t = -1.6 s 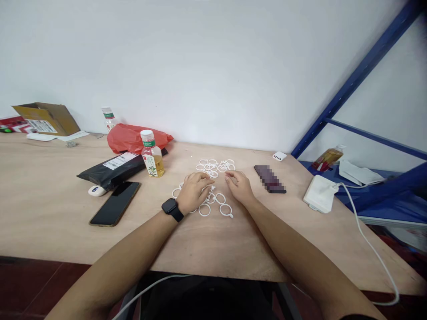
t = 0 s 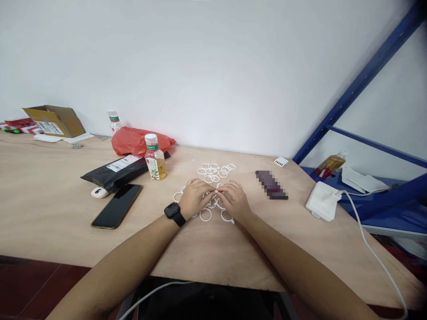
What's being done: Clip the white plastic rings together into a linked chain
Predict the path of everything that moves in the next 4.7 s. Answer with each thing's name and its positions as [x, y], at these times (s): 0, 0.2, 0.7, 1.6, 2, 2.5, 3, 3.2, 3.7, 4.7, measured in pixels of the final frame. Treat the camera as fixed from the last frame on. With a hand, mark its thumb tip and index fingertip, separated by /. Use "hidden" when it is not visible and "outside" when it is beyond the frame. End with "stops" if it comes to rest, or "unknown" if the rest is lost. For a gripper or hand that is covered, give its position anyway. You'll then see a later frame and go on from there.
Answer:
white plastic ring: [216, 179] [216, 179] [216, 179] [215, 189] [214, 190] [215, 188] [215, 191] [214, 191] hidden hidden
left hand: [217, 192]/[217, 192] [215, 193]/[217, 194] [209, 185]/[211, 183] [213, 194]/[213, 194] [208, 190]/[208, 188] [214, 189]/[216, 186] [215, 190]/[216, 190] [215, 190]/[215, 191] [210, 185]/[212, 184] [212, 190]/[212, 187]
right hand: [218, 191]/[216, 191] [219, 193]/[215, 194] [220, 189]/[215, 187] [217, 192]/[218, 191] [217, 195]/[218, 196] [216, 193]/[214, 194] [218, 189]/[217, 190] [218, 190]/[216, 192] [221, 184]/[216, 175] [221, 185]/[219, 184]

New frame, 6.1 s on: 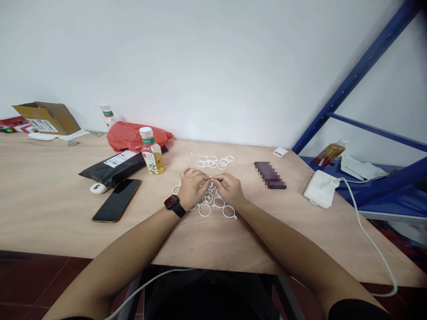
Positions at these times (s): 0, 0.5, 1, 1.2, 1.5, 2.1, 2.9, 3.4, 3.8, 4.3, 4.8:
white plastic ring: [222, 166] [221, 167] [221, 168] [216, 172] [211, 183] [216, 185] [211, 177] [210, 179] hidden hidden hidden
white plastic ring: hidden hidden hidden hidden hidden [224, 166] [224, 166] [224, 166] [223, 165] [216, 172] [211, 175]
left hand: [210, 180]/[211, 182] [208, 178]/[209, 179] [209, 179]/[209, 179] [207, 177]/[209, 170] [209, 179]/[212, 177] [215, 190]/[215, 188] [212, 184]/[214, 181] [212, 185]/[215, 184] [211, 187]/[211, 186] [208, 178]/[210, 176] [212, 182]/[211, 183]
right hand: [214, 179]/[210, 180] [223, 175]/[222, 165] [222, 174]/[221, 175] [218, 178]/[216, 179] [215, 182]/[212, 182] [226, 186]/[218, 183] [218, 178]/[214, 176] [218, 178]/[214, 177] [221, 177]/[221, 169] [219, 177]/[215, 179] [220, 178]/[217, 171]

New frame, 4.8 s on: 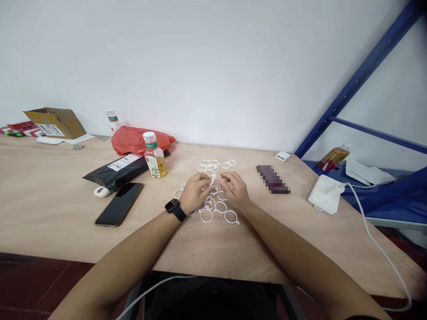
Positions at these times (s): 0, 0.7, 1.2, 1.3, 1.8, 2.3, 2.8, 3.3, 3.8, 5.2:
white plastic ring: [213, 179] [216, 187] hidden hidden hidden hidden hidden hidden hidden hidden
white plastic ring: [225, 165] [225, 165] [225, 165] [226, 165] [224, 169] [222, 171] [211, 182] [213, 184] [212, 182] [213, 179]
left hand: [214, 186]/[213, 187] [216, 192]/[217, 191] [217, 191]/[215, 187] [217, 191]/[216, 188] [217, 191]/[216, 189] [217, 192]/[217, 184] [214, 189]/[213, 176] [217, 191]/[217, 176] [217, 190]/[214, 177] [213, 184]/[214, 184]
right hand: [222, 182]/[220, 175] [219, 183]/[218, 185] [233, 169]/[231, 161] [233, 170]/[229, 161] [227, 173]/[223, 172] [223, 178]/[221, 177] [216, 184]/[212, 180] [216, 184]/[213, 185] [216, 183]/[215, 176] [214, 184]/[210, 183]

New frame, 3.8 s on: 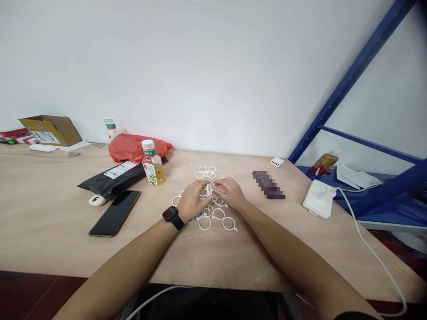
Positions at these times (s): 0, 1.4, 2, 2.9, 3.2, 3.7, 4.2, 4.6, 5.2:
white plastic ring: hidden [212, 175] [212, 175] [214, 177] [207, 184] [208, 184] hidden hidden hidden
left hand: [214, 196]/[211, 184] [210, 191]/[211, 190] [208, 190]/[210, 190] [207, 189]/[206, 179] [207, 188]/[210, 187] [207, 189]/[208, 190] [202, 184]/[203, 181] [212, 199]/[210, 199] [212, 196]/[211, 196]
right hand: [213, 189]/[212, 183] [211, 191]/[208, 190] [220, 179]/[216, 174] [217, 182]/[214, 179] [211, 188]/[211, 185] [212, 188]/[211, 188] [223, 182]/[216, 175] [218, 185]/[219, 185] [220, 184]/[220, 183]

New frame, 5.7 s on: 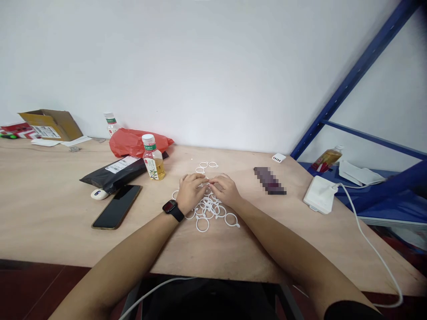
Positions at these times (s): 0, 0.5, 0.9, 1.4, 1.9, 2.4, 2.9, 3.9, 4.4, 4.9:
white plastic ring: [213, 164] [213, 164] [213, 164] [212, 165] [214, 181] [210, 186] hidden hidden hidden hidden
left hand: [207, 185]/[209, 182] [208, 184]/[208, 185] [207, 183]/[207, 184] [208, 186]/[210, 188] [211, 188]/[211, 177] [211, 188]/[213, 182] [211, 190]/[211, 192] [203, 180]/[206, 178] [202, 178]/[204, 180] [195, 173]/[195, 170]
right hand: [210, 185]/[208, 185] [211, 184]/[207, 185] [214, 179]/[211, 173] [213, 173]/[213, 166] [216, 185]/[213, 180] [212, 188]/[211, 186] [211, 175]/[208, 168] [203, 180]/[205, 175] [203, 181]/[208, 176] [216, 178]/[209, 172]

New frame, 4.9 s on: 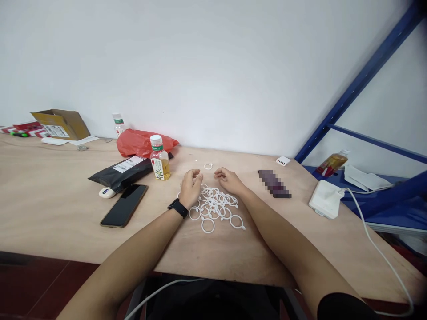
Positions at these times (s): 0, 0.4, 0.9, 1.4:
white plastic ring: [208, 166] [209, 168] [218, 185] [219, 191]
left hand: [200, 175]/[200, 172] [211, 186]/[209, 185] [216, 186]/[218, 180] [219, 191]/[221, 191]
right hand: [221, 180]/[214, 174] [209, 178]/[208, 171] [217, 191]/[212, 186] [220, 194]/[215, 191]

